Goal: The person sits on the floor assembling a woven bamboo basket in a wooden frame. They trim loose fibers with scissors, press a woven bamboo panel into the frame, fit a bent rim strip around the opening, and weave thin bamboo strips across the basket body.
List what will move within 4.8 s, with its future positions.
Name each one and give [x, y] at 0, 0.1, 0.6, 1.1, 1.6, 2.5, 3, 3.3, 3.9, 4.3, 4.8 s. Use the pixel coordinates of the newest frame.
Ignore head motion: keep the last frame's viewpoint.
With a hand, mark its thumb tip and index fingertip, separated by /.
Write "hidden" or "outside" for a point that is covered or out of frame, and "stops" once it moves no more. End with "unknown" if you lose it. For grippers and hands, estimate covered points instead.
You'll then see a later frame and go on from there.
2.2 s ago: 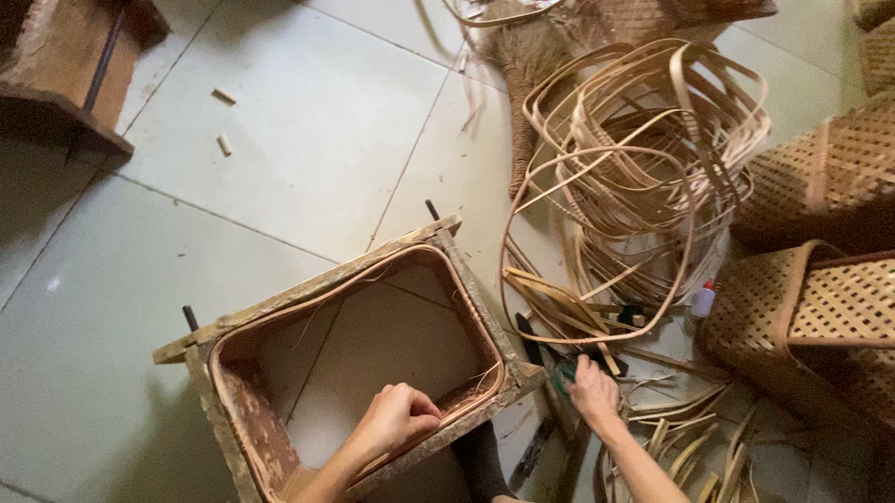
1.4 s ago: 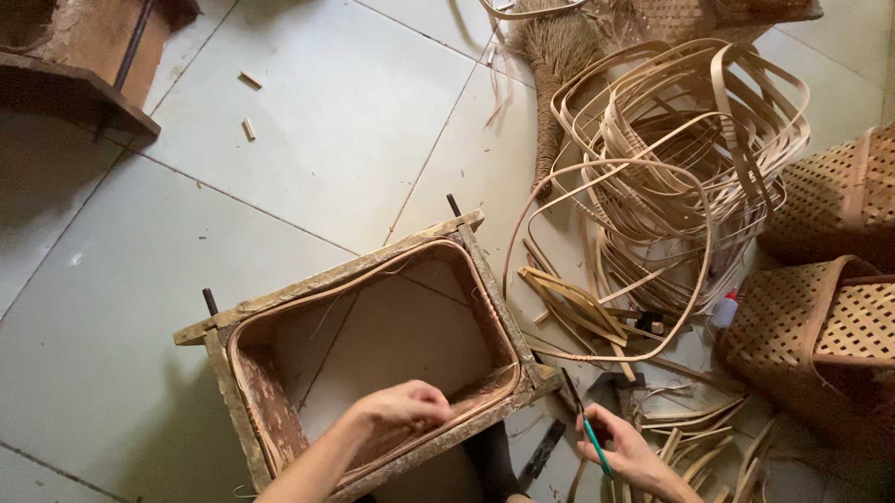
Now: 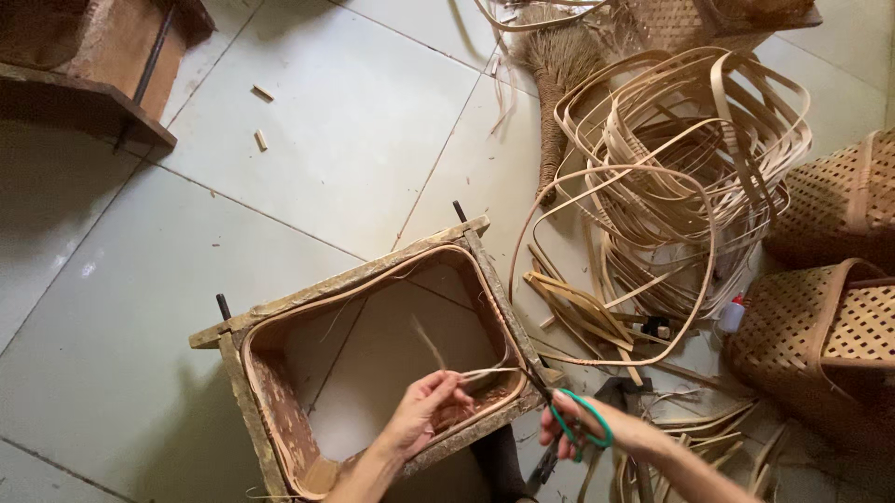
green-handled scissors: [562, 408] [558, 400] [547, 369] [540, 425] [503, 424] [456, 443] [458, 440] [453, 442] [452, 441] [451, 446] [456, 434]
bunch of thin bamboo fibers: [450, 374] [441, 375] [437, 376] [424, 371] [405, 358] [341, 328] [388, 435] [399, 429] [397, 427] [386, 423] [380, 417]
left hand: [452, 379]/[464, 382] [441, 383]/[454, 383] [435, 385]/[449, 386] [423, 378]/[437, 378] [404, 370]/[419, 367] [345, 345]/[358, 342] [389, 469]/[395, 447] [396, 479]/[394, 457] [393, 474]/[387, 463] [392, 466]/[387, 459] [386, 453]/[385, 446]
right hand: [560, 391]/[548, 426] [547, 383]/[546, 419] [538, 356]/[544, 394] [526, 441]/[534, 401] [502, 450]/[519, 412] [456, 469]/[471, 431] [460, 466]/[475, 418] [460, 471]/[469, 420] [457, 469]/[468, 422] [457, 476]/[470, 424] [457, 456]/[473, 413]

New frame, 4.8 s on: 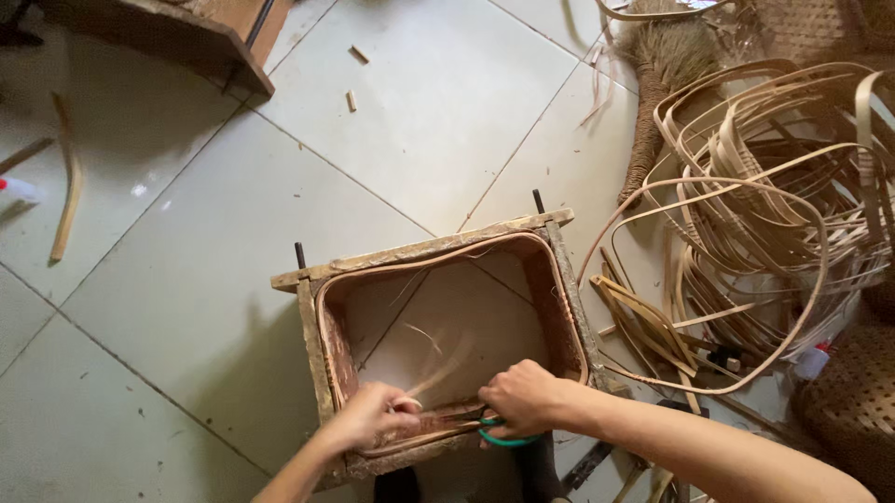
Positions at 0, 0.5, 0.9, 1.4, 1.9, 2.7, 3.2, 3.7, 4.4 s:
green-handled scissors: [487, 423] [484, 432] [485, 433] [467, 428] [411, 466] [383, 471] [376, 426] [397, 449] [383, 459]
bunch of thin bamboo fibers: [414, 391] [421, 404] [419, 416] [397, 386] [393, 354] [438, 287] [451, 295] [441, 285] [458, 291]
left hand: [415, 427]/[414, 420] [412, 443]/[417, 435] [402, 434]/[400, 433] [397, 425]/[396, 422] [392, 383]/[392, 387] [443, 316]/[445, 319] [455, 323]/[456, 323] [447, 307]/[448, 308] [456, 312]/[456, 314]
right hand: [486, 444]/[506, 407] [489, 457]/[506, 412] [487, 459]/[504, 412] [470, 440]/[485, 412] [394, 487]/[464, 477] [367, 466]/outside [366, 399]/[362, 439] [387, 434]/[396, 477] [369, 446]/[383, 485]

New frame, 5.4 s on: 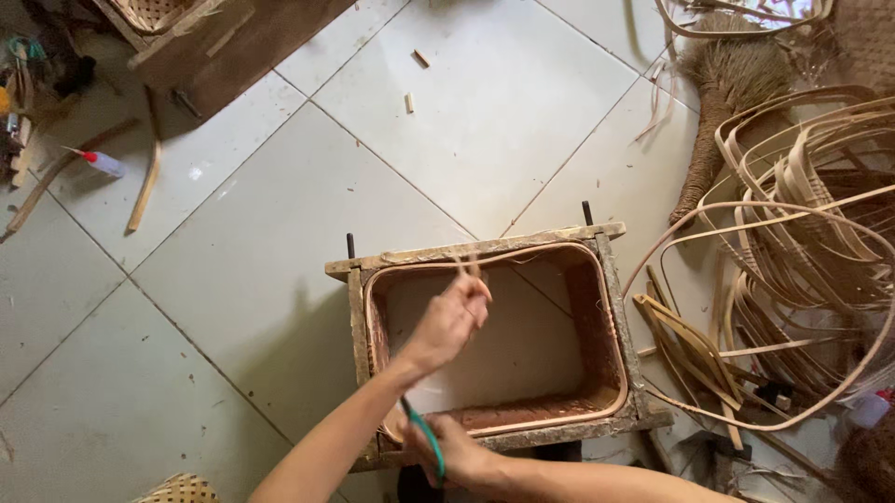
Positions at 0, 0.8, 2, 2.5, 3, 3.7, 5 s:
green-handled scissors: [418, 426] [427, 392] [619, 307] [599, 332] [631, 296] [641, 320] [625, 308]
bunch of thin bamboo fibers: [468, 277] [433, 257] [464, 323] [443, 322] [522, 285] [550, 301] [526, 292]
left hand: [479, 299]/[485, 304] [453, 270]/[462, 272] [496, 323]/[496, 333] [457, 315]/[471, 325] [524, 264]/[540, 277] [562, 250]/[542, 273] [514, 265]/[528, 275]
right hand: [403, 423]/[413, 455] [425, 407]/[445, 373] [610, 313]/[629, 293] [607, 328]/[629, 325] [611, 302]/[622, 311] [621, 318]/[622, 325] [618, 321]/[624, 324]

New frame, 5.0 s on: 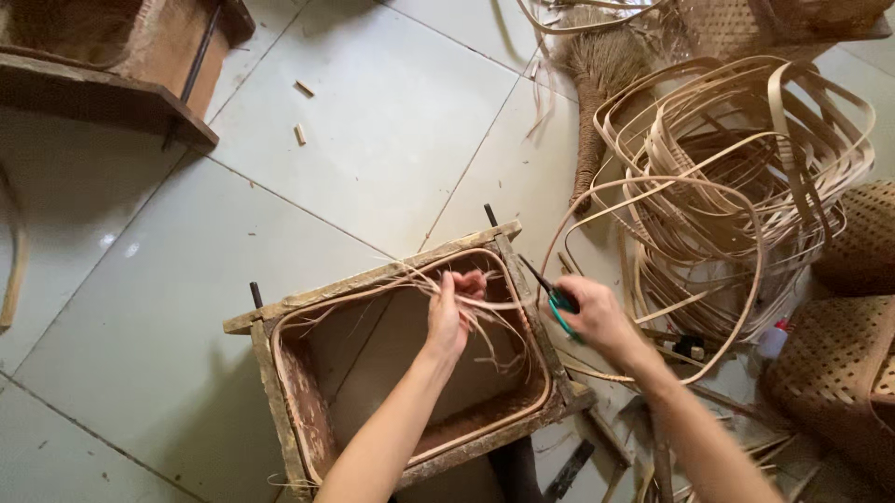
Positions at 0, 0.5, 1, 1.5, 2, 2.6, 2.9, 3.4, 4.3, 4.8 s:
green-handled scissors: [552, 295] [562, 276] [453, 287] [426, 301] [363, 322] [454, 284] [443, 282] [398, 339] outside [609, 406]
bunch of thin bamboo fibers: [461, 298] [446, 331] [402, 355] [375, 359] [417, 368] [407, 355] [418, 362] [366, 341] hidden hidden
left hand: [445, 274]/[460, 281] [434, 313]/[450, 324] [399, 342]/[419, 353] [365, 330]/[378, 332] [425, 344]/[431, 352] [423, 357]/[430, 362] [420, 364]/[430, 370] [377, 332]/[391, 338] [432, 424]/[428, 390] [446, 485]/[450, 442]
right hand: [548, 308]/[555, 310] [536, 295]/[546, 284] [437, 301]/[467, 282] [416, 316]/[444, 295] [363, 331]/[382, 296] [441, 303]/[485, 282] [439, 301]/[474, 278] [392, 360]/[407, 326] outside [601, 415]/[609, 400]

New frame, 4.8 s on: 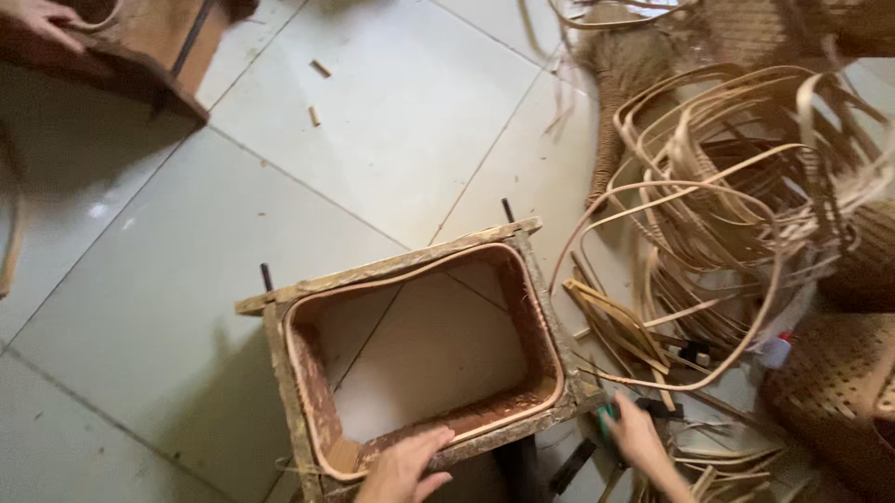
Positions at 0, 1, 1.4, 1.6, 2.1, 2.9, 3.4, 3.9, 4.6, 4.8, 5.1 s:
green-handled scissors: [606, 405] [589, 451] stops
left hand: [443, 475]/[448, 434] [340, 492]/[322, 476] [383, 316]/[385, 304] [428, 332]/[421, 335] [470, 465]/[464, 443] [464, 458]/[461, 446] [460, 455]/[459, 443] [468, 461]/[468, 444] [318, 372]/[290, 351] [286, 371]/[261, 349] [304, 400]/[290, 365]
right hand: [597, 414]/[604, 399] [553, 413]/[543, 403] [566, 413]/[554, 403] [573, 408]/[550, 398] [559, 419]/[554, 411] [554, 415]/[546, 410] [557, 417]/[550, 410] [561, 415]/[557, 412] [408, 271]/[405, 265] [415, 278]/[399, 257] [548, 288]/[541, 271]

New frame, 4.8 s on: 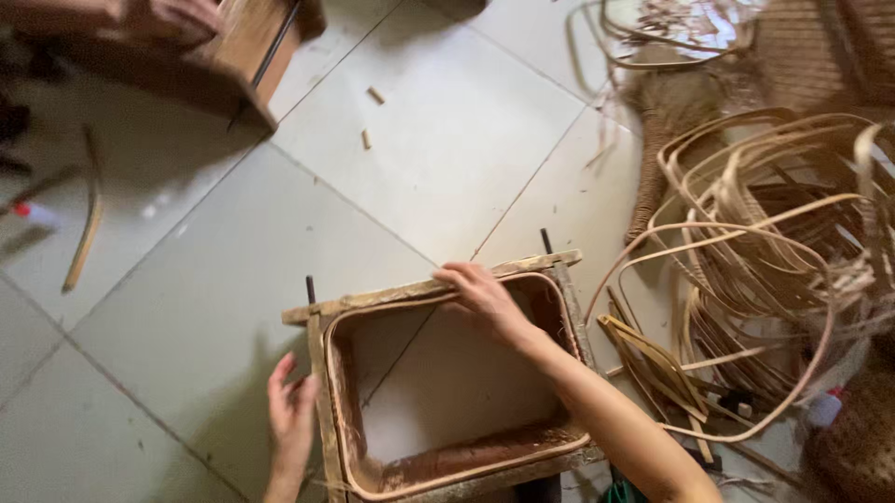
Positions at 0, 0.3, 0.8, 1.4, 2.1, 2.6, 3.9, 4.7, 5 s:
rectangular wooden frame mold: [456, 383] [452, 377] [396, 349] [419, 348] [428, 366] stops
bent bamboo rim hoop: [710, 331] [710, 331] [710, 331] [710, 331] [697, 331] [769, 321] [432, 346] [427, 359] [428, 365]
left hand: [312, 380]/[290, 356] [325, 411]/[314, 374] [278, 385]/[257, 364] [264, 367]/[252, 353] [251, 346]/[244, 340] [326, 418]/[323, 405] [398, 468]/[377, 437] [384, 475]/[369, 436] [386, 470]/[367, 438]
right hand: [447, 300]/[433, 278] [577, 320]/[571, 302] [559, 321]/[560, 304] [534, 334]/[529, 312] [560, 302]/[578, 293] [610, 379]/[608, 361] [482, 414]/[474, 404] [561, 366]/[564, 323] [561, 369]/[557, 336]

